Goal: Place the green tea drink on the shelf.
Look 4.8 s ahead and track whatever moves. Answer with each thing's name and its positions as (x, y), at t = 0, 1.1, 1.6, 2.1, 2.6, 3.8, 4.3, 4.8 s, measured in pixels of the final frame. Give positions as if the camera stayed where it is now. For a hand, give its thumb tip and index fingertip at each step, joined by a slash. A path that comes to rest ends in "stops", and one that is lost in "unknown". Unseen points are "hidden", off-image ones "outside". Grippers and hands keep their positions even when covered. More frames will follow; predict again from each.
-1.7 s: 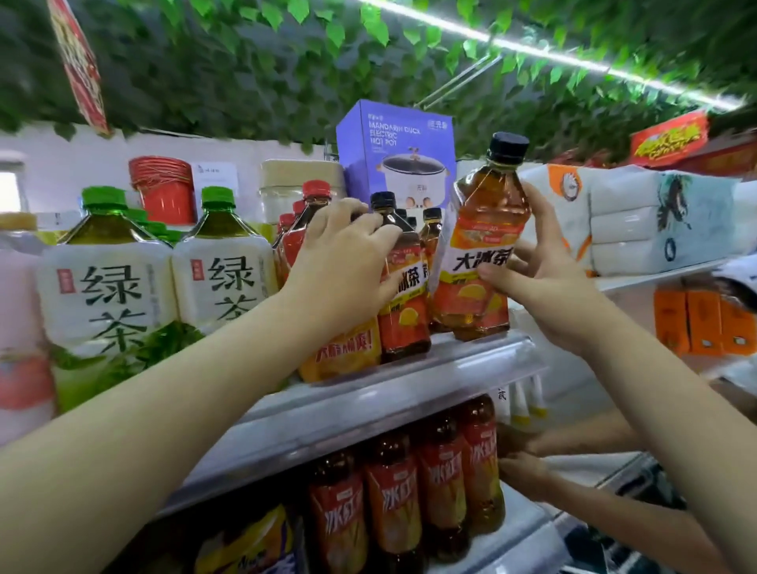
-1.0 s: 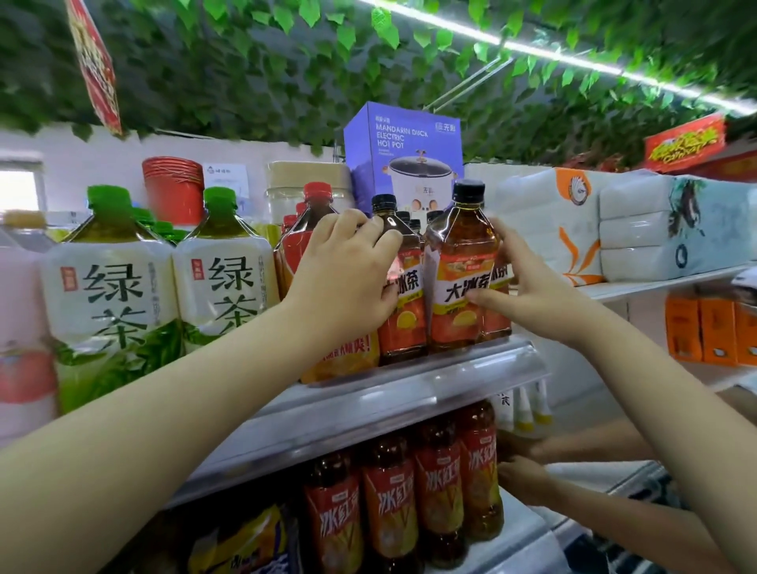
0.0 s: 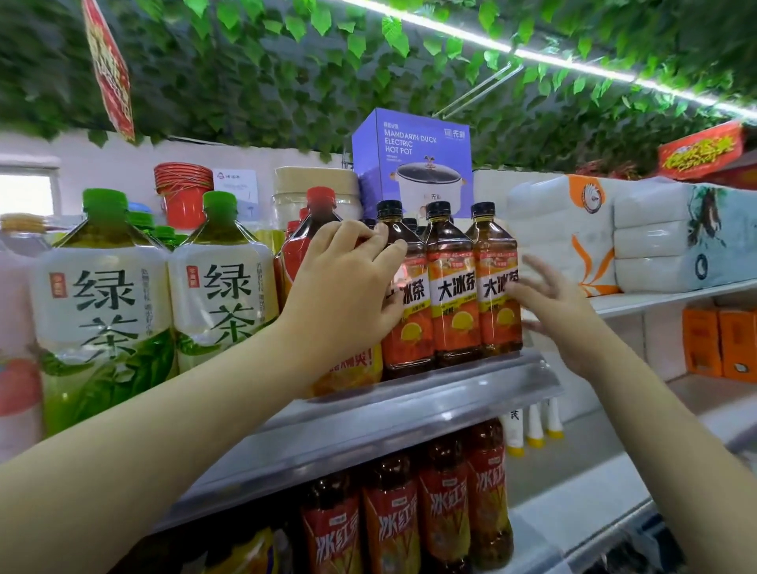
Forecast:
left hand: (391, 289)/(388, 246) (341, 314)/(355, 262) unknown
right hand: (501, 285)/(516, 249) (447, 263)/(442, 220) unknown

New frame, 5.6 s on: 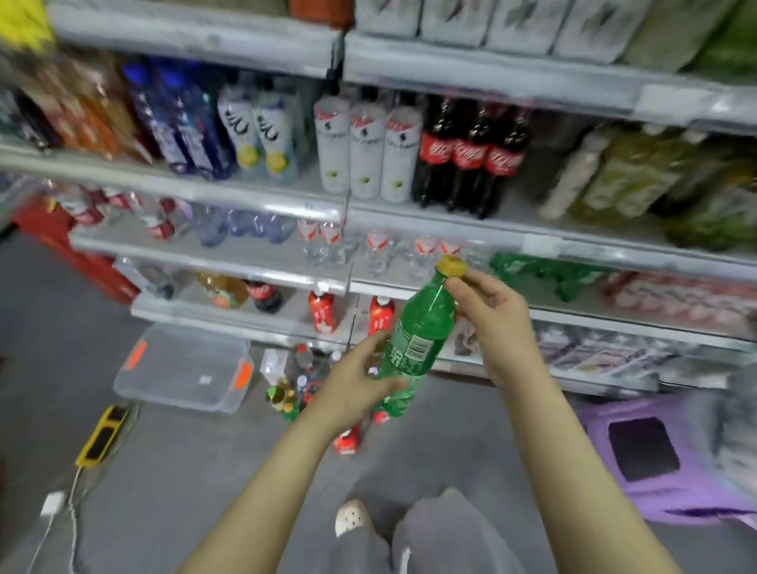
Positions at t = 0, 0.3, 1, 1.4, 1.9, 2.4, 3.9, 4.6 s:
green Sprite bottle with yellow cap: (419, 337) (472, 308) (695, 413) (658, 403) (602, 380) (574, 350) (531, 257) (536, 258)
left hand: (405, 386)/(398, 334) (482, 357)/(479, 319) outside (697, 436)/(719, 410) (636, 392)/(630, 353) (592, 347)/(590, 331) (512, 278)/(500, 260) (513, 279)/(500, 258)
right hand: (445, 288)/(442, 272) (520, 322)/(514, 295) outside (750, 432)/(707, 411) (654, 382)/(631, 368) (615, 339)/(602, 334) (528, 280)/(545, 256) (527, 281)/(539, 258)

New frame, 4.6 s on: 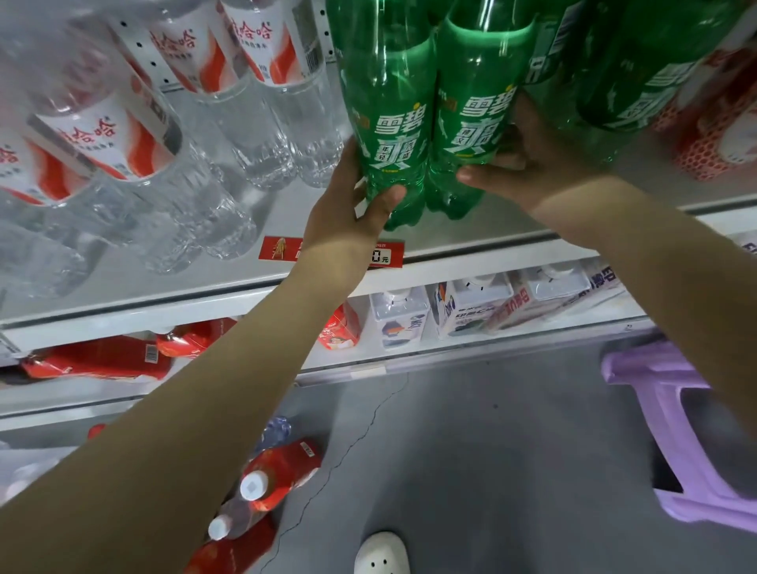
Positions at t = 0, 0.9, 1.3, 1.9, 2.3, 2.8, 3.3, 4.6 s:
green Sprite bottle with yellow cap: (477, 107) (446, 144) stops
green Sprite bottle with yellow cap: (120, 555) (120, 555) (120, 555) (120, 555) (120, 555) outside hidden hidden
left hand: (405, 185)/(360, 133) outside outside outside outside/(45, 573) outside unknown
right hand: (445, 178)/(471, 93) (399, 515)/(373, 476) outside outside (48, 545)/(41, 551) (35, 555)/(31, 563) unknown

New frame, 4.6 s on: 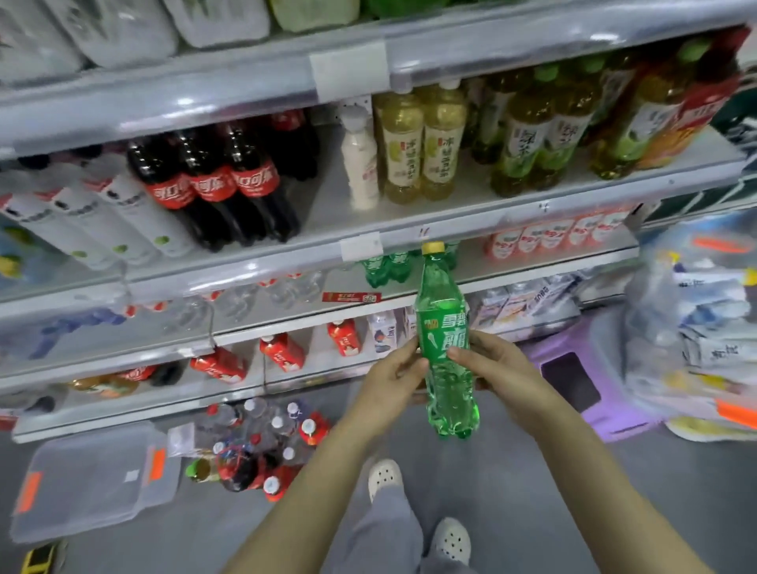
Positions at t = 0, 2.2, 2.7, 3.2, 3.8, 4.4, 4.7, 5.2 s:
green Sprite bottle with yellow cap: (445, 341) (430, 251) (429, 247) (424, 238) (427, 254) stops
right hand: (442, 351)/(440, 336) (428, 270)/(437, 264) unknown

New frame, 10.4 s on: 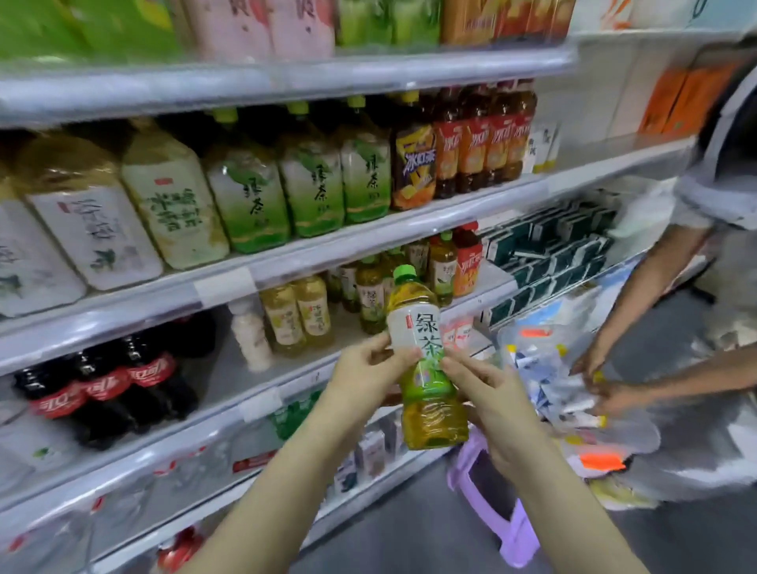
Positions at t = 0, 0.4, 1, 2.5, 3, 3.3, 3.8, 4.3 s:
green tea bottle with green cap: (422, 359) (434, 324) (434, 301) (423, 278) (416, 275) stops
left hand: (419, 350)/(422, 338) (431, 325)/(435, 312) (434, 304)/(429, 294) (434, 298)/(415, 276) (432, 299)/(412, 285) (433, 300)/(413, 282) (436, 306)/(417, 281) (431, 313)/(421, 278)
right hand: (441, 365)/(435, 351) (446, 331)/(441, 321) (444, 311)/(444, 295) (432, 290)/(432, 279) stops

